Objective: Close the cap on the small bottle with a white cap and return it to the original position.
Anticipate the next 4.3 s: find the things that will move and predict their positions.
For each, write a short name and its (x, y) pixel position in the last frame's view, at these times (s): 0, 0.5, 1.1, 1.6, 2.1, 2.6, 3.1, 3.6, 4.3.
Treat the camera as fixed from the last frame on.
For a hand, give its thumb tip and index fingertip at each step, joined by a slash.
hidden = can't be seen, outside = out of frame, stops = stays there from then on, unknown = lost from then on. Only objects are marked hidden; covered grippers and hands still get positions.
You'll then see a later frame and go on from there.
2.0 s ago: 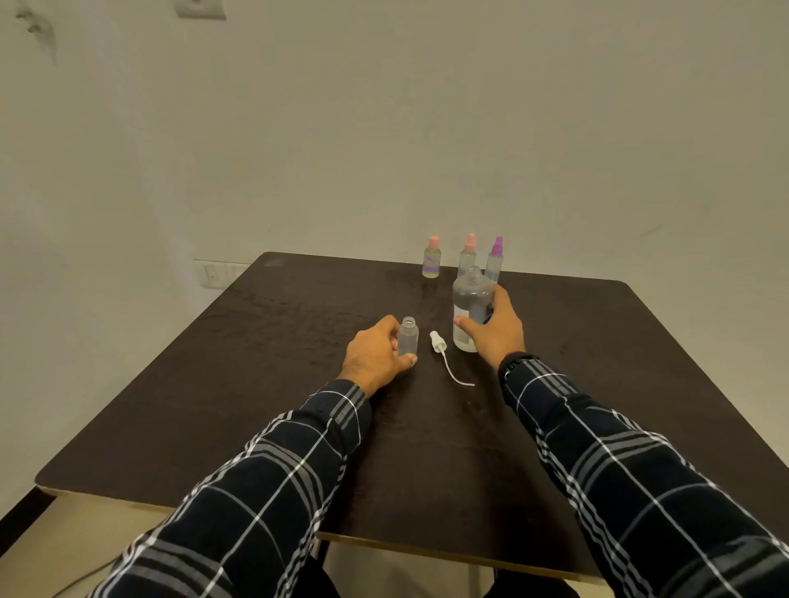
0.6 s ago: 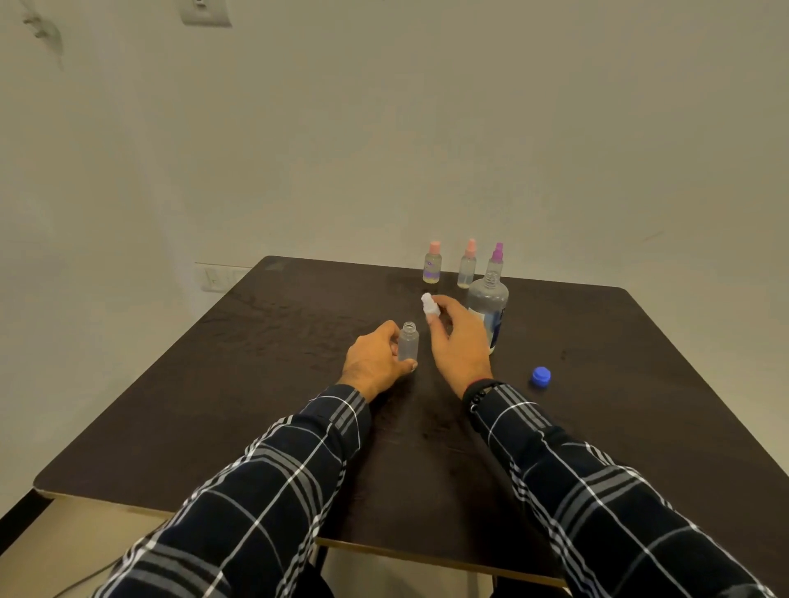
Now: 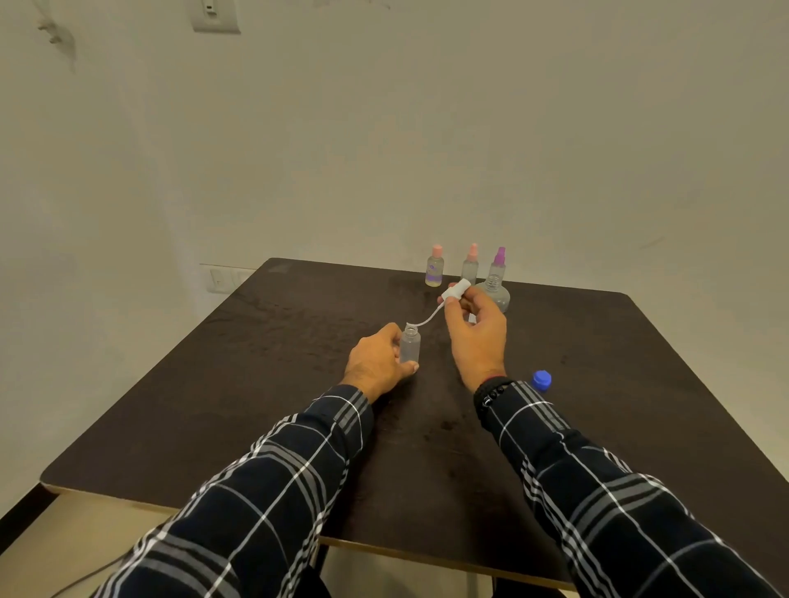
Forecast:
white spray cap with tube: (456, 291) (452, 290) (416, 319) (413, 321) stops
right hand: (451, 296)/(448, 286) (445, 295)/(445, 286) (413, 328)/(416, 313) (409, 331)/(412, 319) (411, 334)/(421, 334) (407, 330)/(408, 320) (410, 330)/(407, 317) (408, 331)/(404, 320) (396, 337)/(418, 329)

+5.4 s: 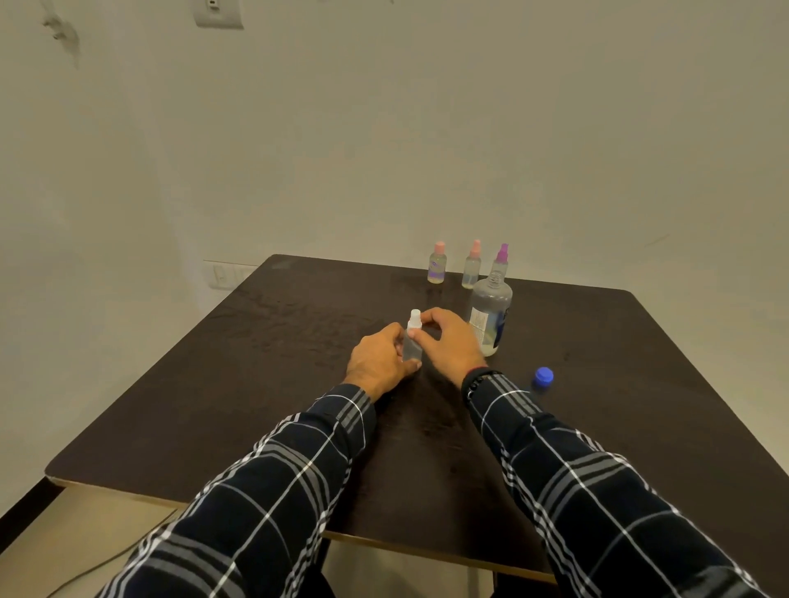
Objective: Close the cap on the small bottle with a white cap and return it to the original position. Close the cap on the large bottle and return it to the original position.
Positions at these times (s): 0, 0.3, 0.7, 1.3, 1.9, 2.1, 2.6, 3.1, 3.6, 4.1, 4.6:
small clear bottle: (412, 348) (413, 347) (413, 331) (413, 268) stops
white spray cap with tube: (414, 321) (415, 322) (415, 307) (414, 249) stops
large clear labeled bottle: (489, 316) (489, 316) (484, 311) (490, 305) (490, 305) (490, 305) (470, 324) (454, 333) stops
blue screw cap: (544, 376) (544, 376) (544, 376) (544, 376) (544, 376) (544, 376) (544, 376) (535, 367) (459, 285) stops
left hand: (419, 362)/(405, 348) (421, 363)/(404, 350) (418, 345)/(405, 329) (418, 281)/(408, 272) (419, 276)/(403, 263) (419, 279)/(399, 262) (477, 325)/(474, 292) (462, 334)/(448, 307) stops
right hand: (409, 331)/(414, 321) (473, 305)/(522, 290) (466, 320)/(492, 309) (473, 316)/(496, 300) (473, 318)/(496, 300) (474, 317)/(494, 302) (467, 355)/(476, 330) (527, 374)/(534, 368) (459, 298)/(451, 274) (454, 298)/(452, 277) (449, 293)/(458, 280)

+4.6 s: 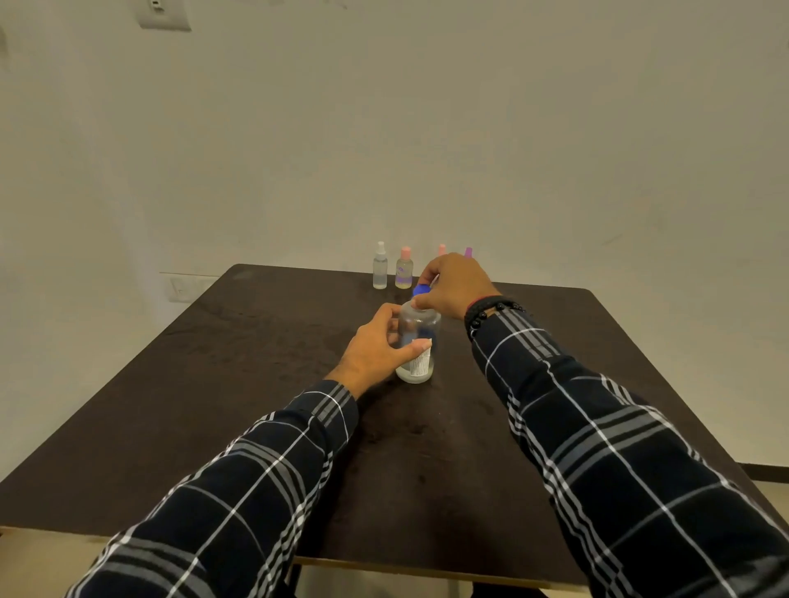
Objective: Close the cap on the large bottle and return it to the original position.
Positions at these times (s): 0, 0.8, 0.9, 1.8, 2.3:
large clear labeled bottle: (417, 340) (418, 341) (418, 340) (525, 269) (537, 269)
blue screw cap: (422, 292) (422, 294) (422, 293) (532, 234) (548, 239)
left hand: (428, 342)/(410, 316) (422, 360)/(409, 311) (423, 359)/(412, 311) (434, 318)/(430, 288) (437, 300)/(439, 271)
right hand: (413, 300)/(422, 287) (408, 347)/(428, 324) (407, 346)/(425, 322) (513, 269)/(537, 263) (527, 269)/(550, 264)

